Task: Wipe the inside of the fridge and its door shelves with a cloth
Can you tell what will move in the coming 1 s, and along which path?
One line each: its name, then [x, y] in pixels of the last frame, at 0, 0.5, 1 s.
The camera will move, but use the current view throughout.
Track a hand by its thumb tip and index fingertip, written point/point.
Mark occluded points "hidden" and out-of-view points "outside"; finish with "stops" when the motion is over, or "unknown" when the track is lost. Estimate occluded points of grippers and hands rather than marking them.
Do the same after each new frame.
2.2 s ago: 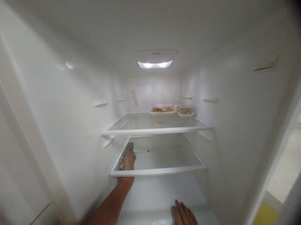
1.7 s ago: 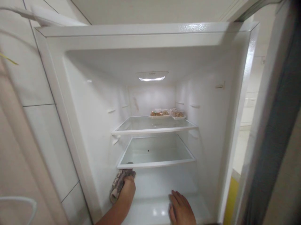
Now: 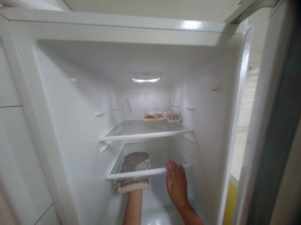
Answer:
right hand: [170, 174]/[166, 164] [171, 175]/[165, 167] [173, 181]/[166, 168]

